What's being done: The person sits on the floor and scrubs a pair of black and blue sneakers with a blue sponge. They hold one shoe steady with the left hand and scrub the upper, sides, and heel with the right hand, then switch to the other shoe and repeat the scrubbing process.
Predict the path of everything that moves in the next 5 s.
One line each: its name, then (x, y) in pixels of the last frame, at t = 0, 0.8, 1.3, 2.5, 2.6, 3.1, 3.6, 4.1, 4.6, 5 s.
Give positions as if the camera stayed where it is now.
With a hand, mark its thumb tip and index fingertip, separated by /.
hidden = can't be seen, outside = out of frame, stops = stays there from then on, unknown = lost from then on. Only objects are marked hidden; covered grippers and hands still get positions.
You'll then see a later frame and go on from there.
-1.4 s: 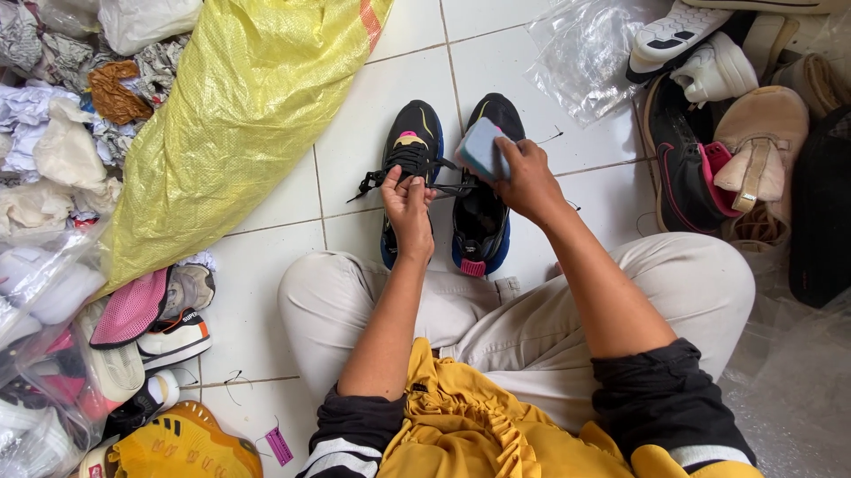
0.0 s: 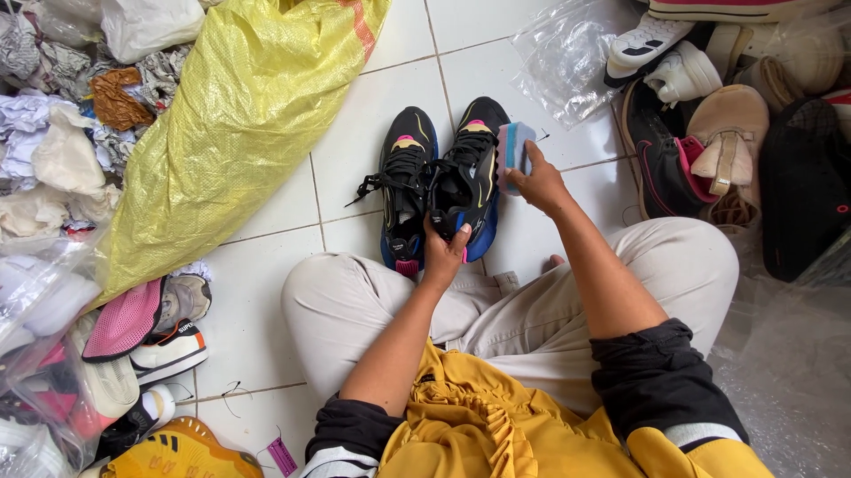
blue and pink sponge: (515, 155) (480, 252) (497, 103) (503, 221) (503, 230) (555, 103) (497, 123) (470, 180) (527, 80) (493, 123)
black and blue sneaker: (469, 179) (470, 172) (481, 181) (482, 179) (483, 182) (498, 185) (489, 174) (496, 166) (486, 166) (482, 169)
left hand: (470, 221)/(437, 203) (465, 225)/(446, 207) (485, 237)/(442, 210) (485, 244)/(447, 203) (485, 245)/(447, 204) (483, 232)/(494, 213) (485, 221)/(496, 203) (484, 227)/(490, 217) (474, 223)/(479, 203) (470, 224)/(474, 204)
right hand: (509, 168)/(530, 145) (484, 256)/(491, 233) (507, 133)/(509, 88) (497, 222)/(513, 221) (497, 228)/(512, 227) (542, 123)/(572, 93) (494, 162)/(504, 124) (475, 208)/(476, 178) (518, 108)/(536, 77) (502, 158)/(498, 125)

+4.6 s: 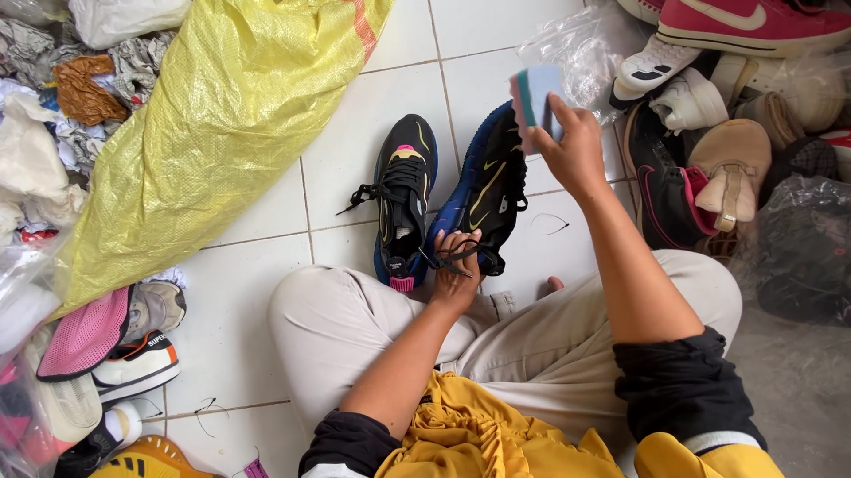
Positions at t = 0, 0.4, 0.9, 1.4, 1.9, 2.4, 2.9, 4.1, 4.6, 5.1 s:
blue and pink sponge: (537, 105) (498, 145) (467, 222) (503, 124) (460, 203) (500, 112) (515, 140) (492, 267) (481, 257) (469, 272)
black and blue sneaker: (488, 189) (484, 191) (488, 179) (483, 189) (485, 177) (479, 189) (474, 179) (469, 202) stops
left hand: (472, 245)/(479, 227) (468, 246)/(474, 226) (482, 251)/(471, 229) (483, 245)/(469, 224) (488, 255)/(471, 230) (491, 252)/(465, 225) (487, 252)/(455, 222) (456, 278)/(442, 241) (434, 248)/(437, 227) (420, 241)/(425, 219)
right hand: (527, 133)/(546, 102) (506, 182)/(504, 148) (488, 249)/(474, 223) (506, 157)/(512, 122) (482, 232)/(468, 207) (502, 152)/(506, 113) (515, 156)/(529, 133) (498, 264)/(506, 256) (465, 291)/(498, 247) (471, 293)/(453, 280)

